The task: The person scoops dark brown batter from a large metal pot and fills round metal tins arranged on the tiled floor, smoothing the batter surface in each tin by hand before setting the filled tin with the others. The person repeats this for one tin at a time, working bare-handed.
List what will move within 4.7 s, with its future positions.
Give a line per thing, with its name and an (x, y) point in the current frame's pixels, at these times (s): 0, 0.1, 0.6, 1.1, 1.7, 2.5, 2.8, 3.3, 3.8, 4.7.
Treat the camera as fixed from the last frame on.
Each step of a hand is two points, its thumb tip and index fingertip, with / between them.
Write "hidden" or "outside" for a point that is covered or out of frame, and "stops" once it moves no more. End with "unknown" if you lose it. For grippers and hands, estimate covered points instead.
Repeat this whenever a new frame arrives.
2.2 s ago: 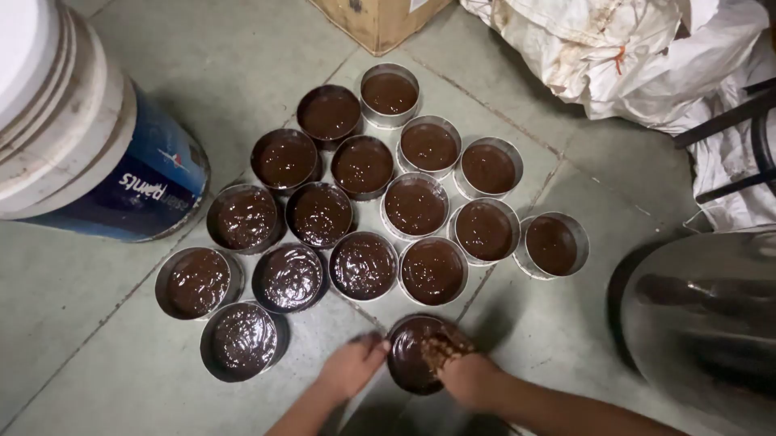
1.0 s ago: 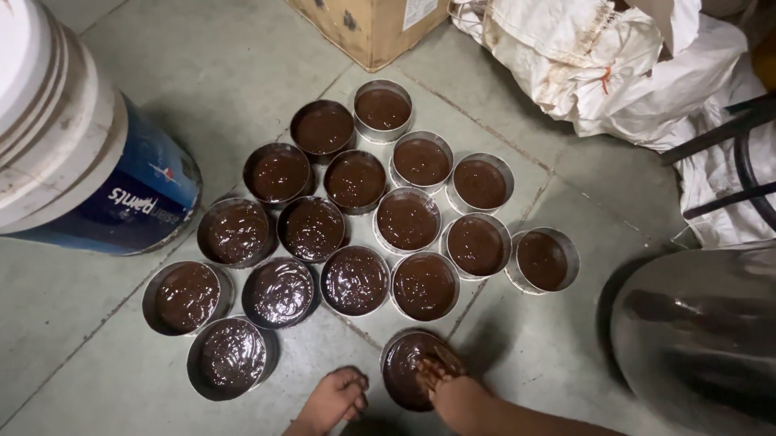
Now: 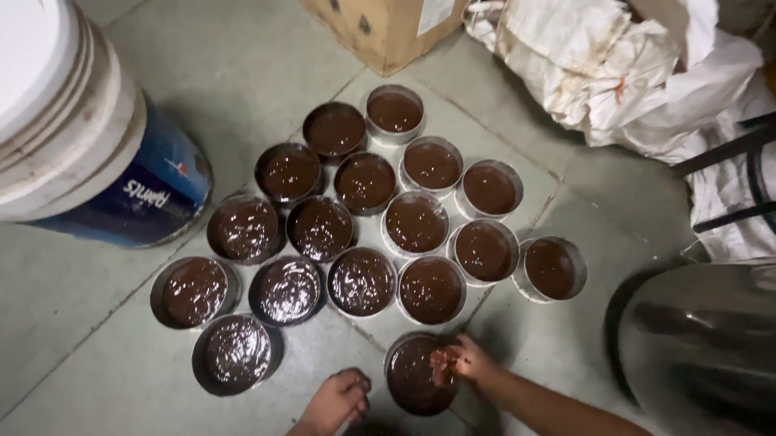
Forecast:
right hand: (447, 391)/(443, 377) (444, 389)/(440, 377) (447, 388)/(435, 380) (445, 387)/(427, 371) (438, 375)/(433, 369) (452, 378)/(430, 368) (449, 395)/(423, 372) (445, 390)/(431, 376) (457, 410)/(426, 379) (443, 398)/(424, 383)

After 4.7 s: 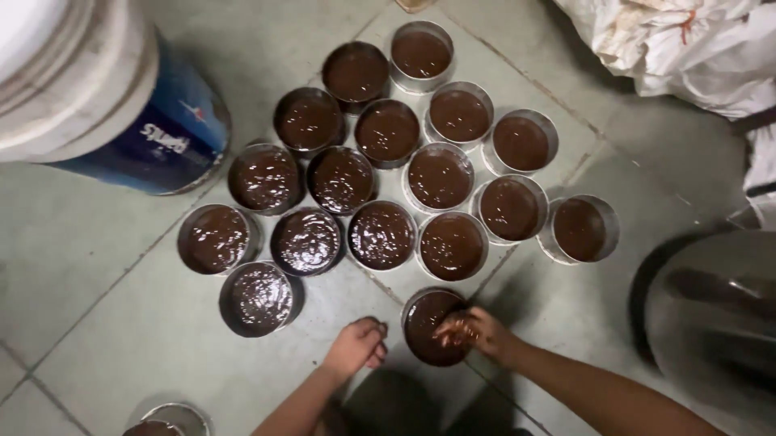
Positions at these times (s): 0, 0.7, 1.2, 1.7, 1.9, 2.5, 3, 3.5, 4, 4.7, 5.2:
dark round metal tin of batter: (436, 327) (315, 357) outside outside outside hidden hidden hidden hidden hidden hidden
silver round metal tin of batter: (259, 299) (259, 299) (259, 299) (259, 299) (258, 295) (425, 330) (447, 329) (446, 336) (442, 328) (436, 327) (448, 330)
silver round metal tin of batter: (165, 426) (165, 426) outside outside hidden hidden hidden hidden hidden hidden hidden
left hand: (379, 332)/(385, 338) (295, 365)/(287, 343) outside/(111, 431) (148, 360)/(134, 349) (232, 321)/(210, 296) (378, 372)/(379, 349) (419, 327)/(411, 328) (416, 328)/(410, 328) (420, 364)/(424, 382) (409, 350)/(413, 358) (421, 319)/(408, 321)
right hand: (456, 345)/(439, 330) (487, 325)/(483, 317) (476, 320)/(472, 319) (477, 320)/(477, 314) (472, 328)/(474, 322) (454, 363)/(442, 336) (462, 342)/(455, 314) (466, 366)/(445, 339) (455, 363)/(436, 336) (457, 353)/(440, 323) (449, 356)/(438, 330)

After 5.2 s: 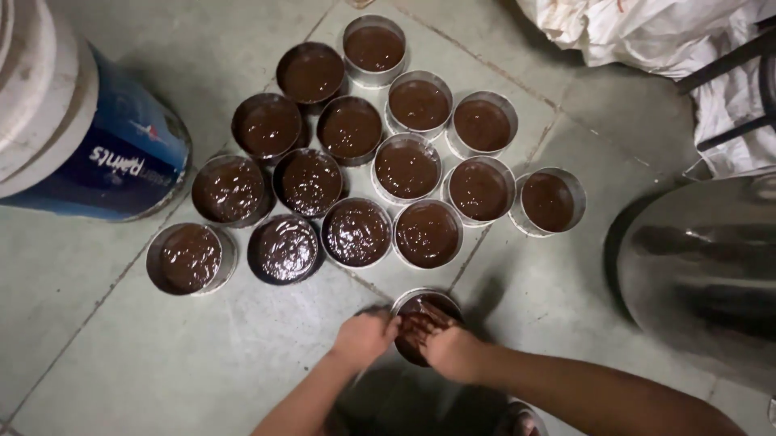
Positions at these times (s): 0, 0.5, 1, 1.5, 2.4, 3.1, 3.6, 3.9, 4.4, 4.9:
left hand: (396, 320)/(385, 324) (407, 353)/(406, 370) (389, 341)/(388, 346) (395, 317)/(386, 318) (367, 343)/(374, 345) (365, 340)/(373, 342) (365, 340)/(373, 342) stops
right hand: (432, 350)/(418, 327) (439, 335)/(423, 315) (439, 337)/(417, 314) (434, 351)/(416, 329) (442, 348)/(422, 325) (440, 376)/(435, 351) (447, 292)/(436, 296) (446, 273)/(437, 282) (451, 327)/(442, 321) (442, 332)/(437, 327)

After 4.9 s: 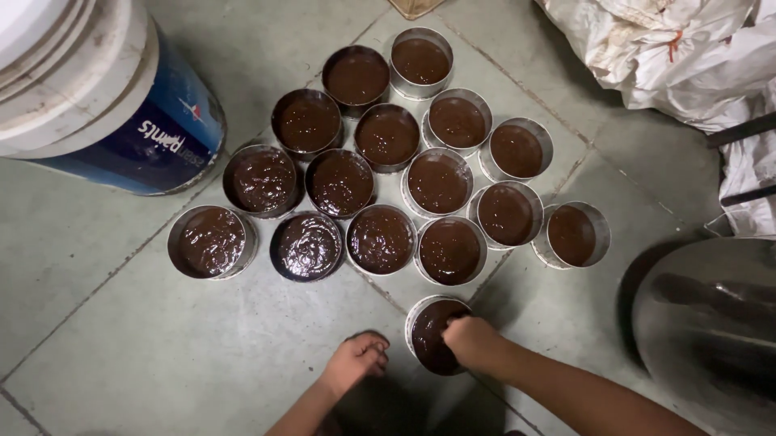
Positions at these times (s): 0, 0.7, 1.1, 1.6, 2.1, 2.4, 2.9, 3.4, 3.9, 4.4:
right hand: (455, 346)/(450, 340) (463, 364)/(445, 351) (457, 348)/(451, 338) (455, 343)/(447, 331) (461, 350)/(451, 337) (455, 348)/(447, 335) (461, 314)/(449, 311) (464, 300)/(468, 305) (463, 335)/(459, 325) (463, 342)/(457, 337)

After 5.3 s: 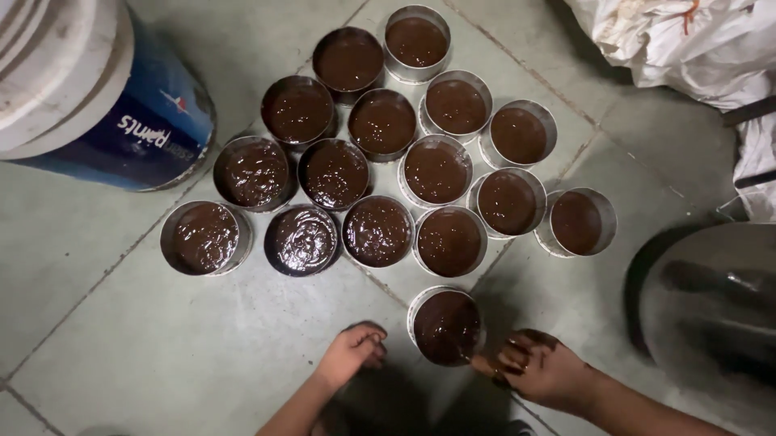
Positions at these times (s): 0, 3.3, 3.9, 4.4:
dark round metal tin of batter: (302, 240) (385, 316) (431, 316) (427, 318)
left hand: (376, 338)/(384, 338) (367, 355)/(341, 317) (397, 302)/(390, 304) (403, 344)/(403, 349)

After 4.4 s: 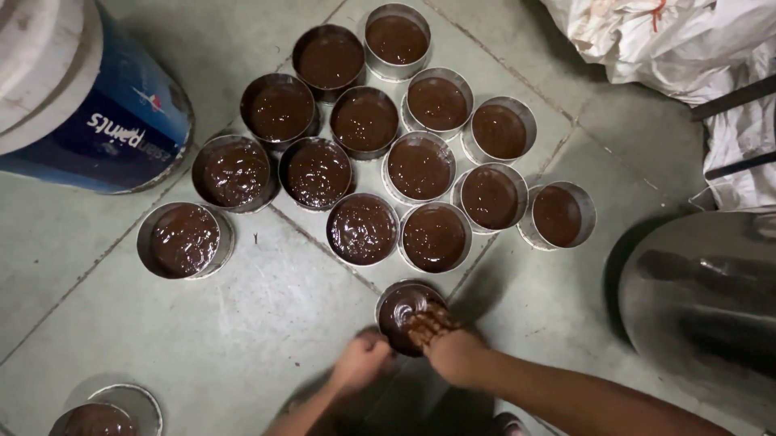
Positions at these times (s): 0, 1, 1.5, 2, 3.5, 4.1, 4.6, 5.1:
dark round metal tin of batter: (411, 317) (420, 328) (419, 327) (428, 338) (427, 330) stops
left hand: (387, 345)/(388, 350) (408, 377)/(398, 379) (391, 344)/(386, 348) (397, 329)/(389, 330) (397, 333)/(388, 337) (415, 377)/(415, 385) (395, 350)/(387, 353) (367, 328)/(373, 340)
right hand: (434, 350)/(416, 324) (438, 346)/(421, 320) (442, 352)/(425, 323) (435, 370)/(416, 343) (442, 361)/(424, 332) (438, 347)/(424, 324) (444, 353)/(429, 326) (435, 357)/(417, 335)

